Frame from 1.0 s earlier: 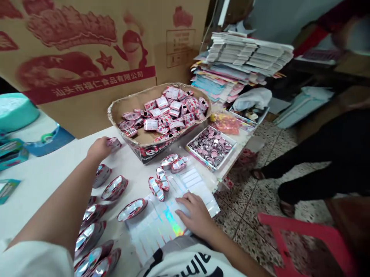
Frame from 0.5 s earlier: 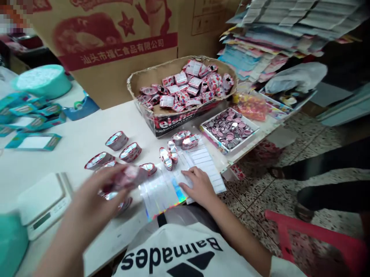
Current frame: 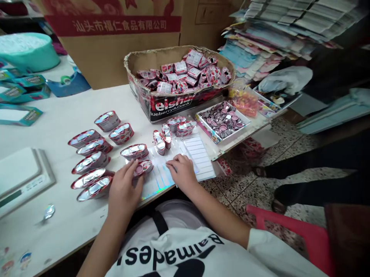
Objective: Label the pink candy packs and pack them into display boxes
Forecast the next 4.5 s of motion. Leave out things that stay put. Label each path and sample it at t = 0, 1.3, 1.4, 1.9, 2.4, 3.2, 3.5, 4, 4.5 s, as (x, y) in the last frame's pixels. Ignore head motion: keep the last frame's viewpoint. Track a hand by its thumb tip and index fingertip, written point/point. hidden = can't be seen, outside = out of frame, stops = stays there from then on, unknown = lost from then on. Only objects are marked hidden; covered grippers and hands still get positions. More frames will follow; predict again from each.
left hand: (141, 174)/(139, 160) (159, 206)/(161, 196) (159, 205)/(161, 195) (159, 204)/(161, 195) (157, 202)/(159, 187) (157, 201)/(159, 188) (156, 201)/(158, 188) (157, 201)/(160, 193) (144, 205)/(141, 178)
right hand: (167, 164)/(165, 163) (169, 164)/(167, 165) (169, 164)/(166, 164) (169, 164)/(166, 165) (169, 165)/(166, 164) (165, 167)/(164, 159) (164, 167)/(162, 165) (166, 177)/(165, 180) (150, 188)/(155, 190)

